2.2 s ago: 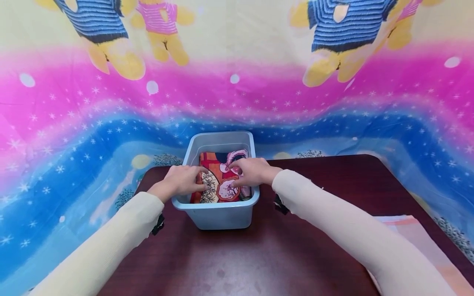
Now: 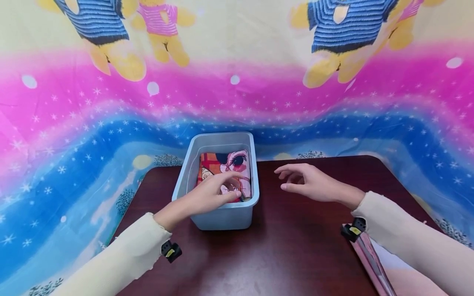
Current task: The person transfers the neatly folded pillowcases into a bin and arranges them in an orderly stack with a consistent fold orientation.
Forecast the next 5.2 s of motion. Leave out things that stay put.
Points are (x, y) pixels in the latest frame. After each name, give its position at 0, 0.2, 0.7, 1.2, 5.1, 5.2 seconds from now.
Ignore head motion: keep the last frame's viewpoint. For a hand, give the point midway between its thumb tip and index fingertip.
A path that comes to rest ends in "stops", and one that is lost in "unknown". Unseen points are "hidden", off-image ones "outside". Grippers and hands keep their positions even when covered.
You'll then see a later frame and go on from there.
folded peach and white checked pillowcase: (406, 267) (406, 267) (406, 267) (406, 267) (380, 249) (373, 247)
left hand: (246, 186) (254, 188) (272, 201) (293, 224) (306, 254) (305, 253)
right hand: (279, 180) (289, 181) (313, 187) (343, 194) (384, 223) (382, 221)

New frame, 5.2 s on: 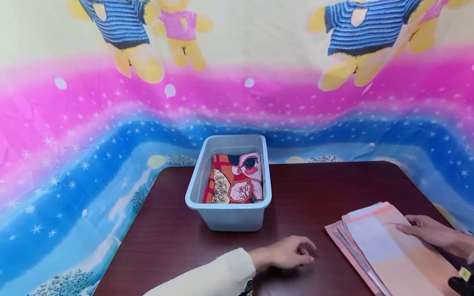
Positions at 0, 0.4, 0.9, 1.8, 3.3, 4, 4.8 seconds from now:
folded peach and white checked pillowcase: (393, 253) (366, 242) (339, 226) (339, 227) (331, 233) stops
left hand: (318, 259) (316, 254) (309, 236) (309, 220) (315, 229) stops
right hand: (400, 229) (376, 217) (359, 204) (356, 212) (345, 226) stops

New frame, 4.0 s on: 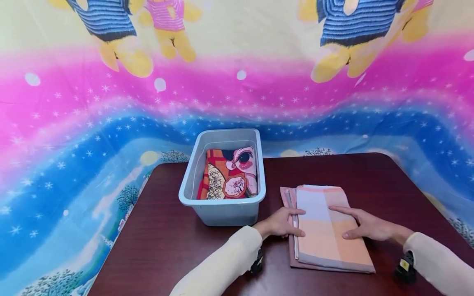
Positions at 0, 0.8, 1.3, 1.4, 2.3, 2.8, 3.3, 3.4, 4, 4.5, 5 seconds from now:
folded peach and white checked pillowcase: (326, 226) (326, 226) (326, 226) (326, 226) (331, 226) (337, 222) (340, 217) (340, 215) (330, 207) (312, 198) (294, 195)
left hand: (309, 224) (310, 225) (310, 225) (310, 225) (311, 226) (316, 221) (317, 217) (316, 214) (306, 204) (290, 194) (272, 192)
right hand: (338, 220) (337, 220) (336, 219) (337, 219) (344, 214) (353, 207) (357, 200) (356, 199) (347, 191) (330, 184) (312, 181)

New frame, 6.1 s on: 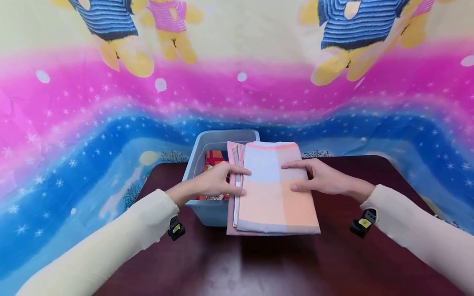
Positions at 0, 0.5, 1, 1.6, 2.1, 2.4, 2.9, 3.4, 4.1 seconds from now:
folded peach and white checked pillowcase: (271, 187) (260, 177) (250, 173) (236, 163) (229, 157) (226, 157) (226, 157) (226, 163) (224, 165)
left hand: (251, 183) (240, 174) (234, 168) (221, 158) (212, 153) (209, 153) (211, 153) (211, 159) (208, 165)
right hand: (288, 177) (278, 170) (271, 167) (257, 156) (249, 151) (246, 150) (246, 149) (246, 156) (243, 159)

